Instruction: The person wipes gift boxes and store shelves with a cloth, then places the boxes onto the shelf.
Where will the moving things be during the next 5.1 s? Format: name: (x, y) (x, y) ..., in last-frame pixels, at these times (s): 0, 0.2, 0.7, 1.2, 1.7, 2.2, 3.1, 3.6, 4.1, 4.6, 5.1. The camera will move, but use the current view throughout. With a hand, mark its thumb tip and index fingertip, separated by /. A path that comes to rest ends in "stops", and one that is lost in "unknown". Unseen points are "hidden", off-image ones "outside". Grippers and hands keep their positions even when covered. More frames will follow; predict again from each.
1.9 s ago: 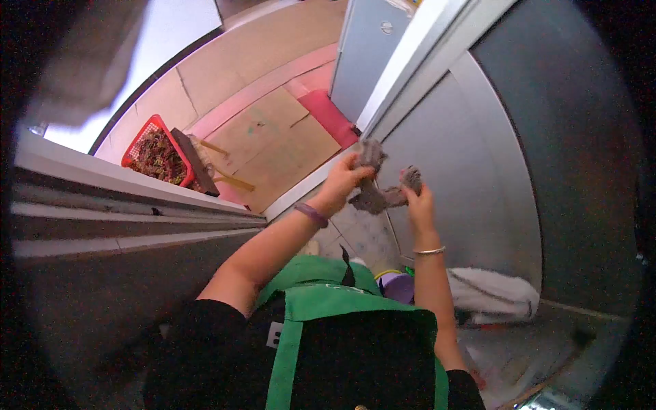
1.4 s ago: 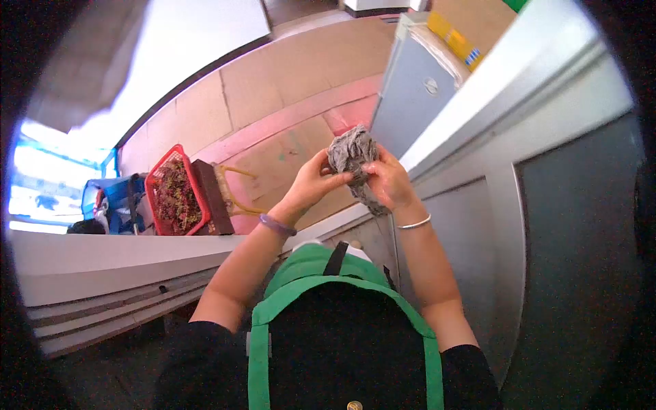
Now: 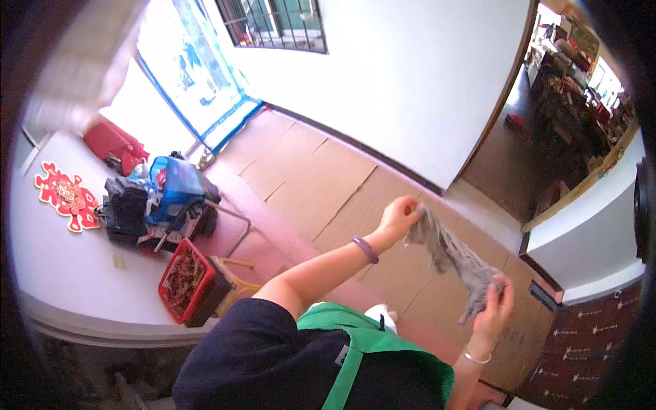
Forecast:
grey cleaning cloth: (456, 260) (481, 188) (524, 181) (549, 157) (558, 115) (554, 103) (567, 93) (583, 111) (598, 134) (609, 146) (621, 165)
left hand: (420, 213)/(417, 205) (461, 172)/(468, 171) (514, 159)/(519, 163) (534, 151)/(533, 150) (549, 105)/(551, 109) (553, 96)/(557, 100) (572, 92)/(573, 94) (579, 100)/(581, 107) (597, 128)/(598, 132) (611, 138)/(612, 147) (621, 162)/(621, 167)
right hand: (492, 286)/(495, 278) (490, 246)/(496, 238) (554, 180)/(554, 167) (571, 171)/(571, 167) (572, 130)/(569, 126) (551, 93)/(550, 89) (570, 100)/(565, 99) (582, 113)/(582, 114) (594, 133)/(596, 136) (607, 148)/(609, 152) (620, 163)/(621, 168)

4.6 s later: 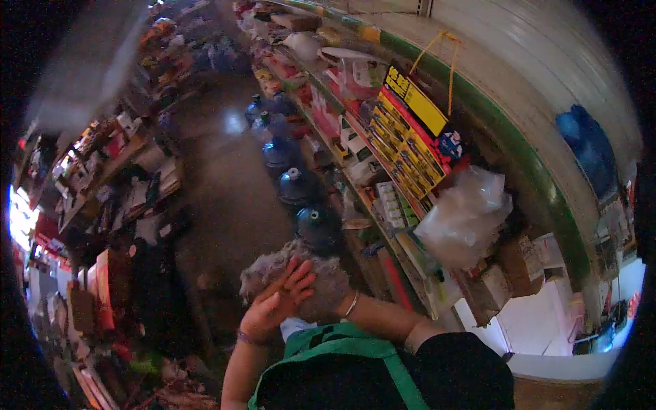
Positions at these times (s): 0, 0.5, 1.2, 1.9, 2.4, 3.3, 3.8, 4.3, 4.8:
grey cleaning cloth: (297, 279) (241, 164) (188, 136) (147, 173) (126, 202) (132, 243) (177, 293) (206, 322) (179, 346)
left hand: (278, 292)/(296, 260) (226, 164)/(240, 163) (175, 133)/(183, 121) (142, 170)/(149, 161) (128, 189)/(118, 195) (130, 251)/(126, 258) (182, 308)/(177, 316) (221, 323)/(219, 332) (195, 318)/(193, 325)
right hand: (296, 283)/(288, 261) (235, 169)/(240, 159) (208, 127)/(204, 131) (153, 174)/(141, 162) (120, 189)/(123, 199) (137, 223)/(125, 234) (173, 290)/(171, 294) (203, 291)/(203, 300) (175, 317)/(172, 334)

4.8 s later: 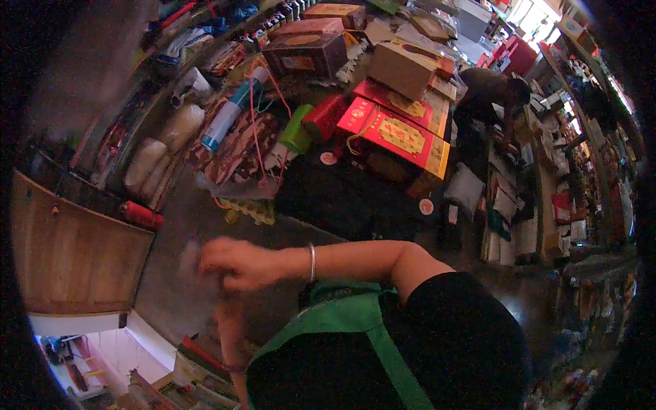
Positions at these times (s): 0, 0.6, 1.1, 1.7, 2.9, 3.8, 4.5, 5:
grey cleaning cloth: (203, 269) (201, 263) (220, 310) (215, 332) (117, 208) (105, 165) (144, 98) (160, 102)
left hand: (222, 307)/(228, 289) (213, 292)/(206, 277) (208, 310)/(213, 288) (194, 340)/(197, 319) (101, 215)/(113, 208) (103, 163)/(111, 161) (131, 85)/(151, 97) (186, 57)/(199, 60)
right hand: (228, 293)/(202, 285) (229, 277)/(211, 260) (247, 324)/(220, 316) (231, 342)/(205, 336) (119, 216)/(106, 206) (102, 171)/(98, 162) (145, 107)/(148, 91) (152, 108)/(174, 98)

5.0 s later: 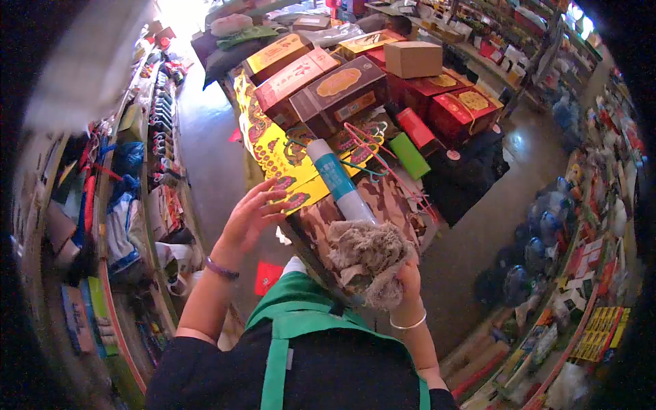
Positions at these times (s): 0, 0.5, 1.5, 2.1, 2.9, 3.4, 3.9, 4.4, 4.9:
grey cleaning cloth: (369, 258) (300, 129) (274, 100) (313, 68) (219, 58) (239, 117) hidden hidden hidden
pink gift box with yellow ribbon: (295, 82) (295, 82) (296, 82) (290, 83) (250, 59) (335, 31) (577, 387) hidden hidden
left hand: (261, 190)/(276, 181) (245, 102)/(251, 107) (264, 88)/(275, 98) (259, 93)/(268, 97) (234, 114)/(245, 113) (303, 131)/(324, 130) (496, 365)/(519, 334) unknown
right hand: (398, 267)/(382, 229) (307, 127)/(316, 114) (271, 95)/(295, 90) (309, 58)/(327, 53) (220, 76)/(232, 40) (263, 176)/(364, 37) unknown

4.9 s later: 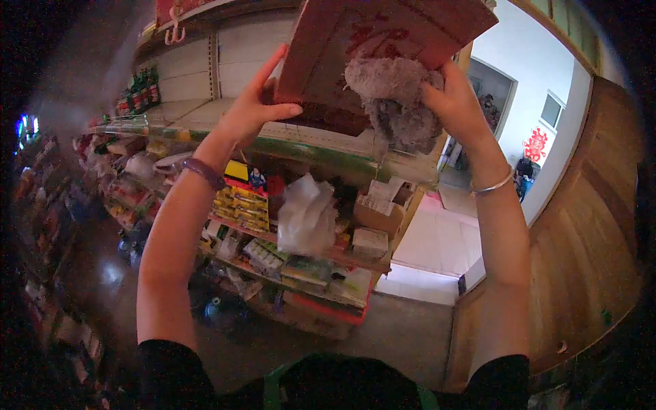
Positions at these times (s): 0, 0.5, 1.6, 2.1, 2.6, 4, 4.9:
grey cleaning cloth: (398, 100) (368, 93) (338, 85) (379, 104) (393, 106) (332, 102) (301, 126)
pink gift box with yellow ribbon: (369, 56) (354, 56) (317, 72) (348, 83) (353, 82) (353, 88) (353, 88)
left hand: (299, 110)/(285, 50) (307, 103)/(304, 57) (287, 102)/(294, 91) (324, 116)/(330, 110) (324, 110)/(329, 94) (270, 103)/(279, 91) (277, 125)/(279, 111)
right hand: (412, 84)/(414, 49) (381, 84)/(380, 60) (338, 69)/(346, 68) (383, 89)/(382, 78) (401, 89)/(399, 71) (329, 120)/(324, 115) (317, 134)/(316, 131)

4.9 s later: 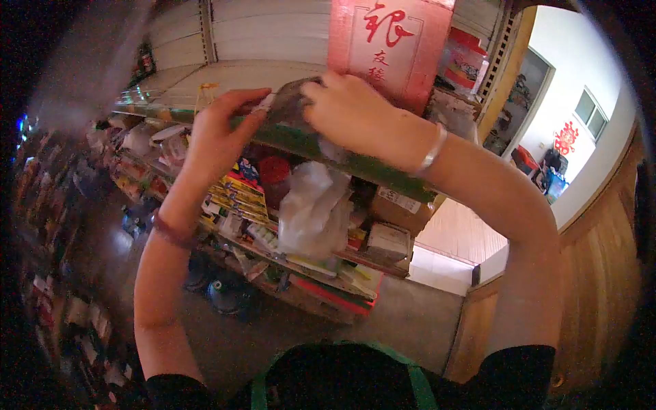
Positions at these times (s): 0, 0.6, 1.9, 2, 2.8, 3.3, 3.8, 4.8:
grey cleaning cloth: (302, 108) (294, 90) (278, 83) (284, 75) (275, 78) (318, 103) (285, 103) (213, 99)
left hand: (259, 112)/(264, 88) (247, 111)/(264, 85) (254, 91)/(254, 89) (253, 94)/(253, 90) (251, 92)/(251, 89) (251, 92)/(251, 89) (250, 93)/(252, 87) (209, 85)/(210, 86)
right hand: (327, 122)/(326, 116) (307, 115)/(307, 111) (281, 68)/(301, 73) (285, 53)/(303, 54) (279, 102)/(274, 87) (327, 112)/(320, 90) (297, 105)/(292, 85) (219, 96)/(217, 88)

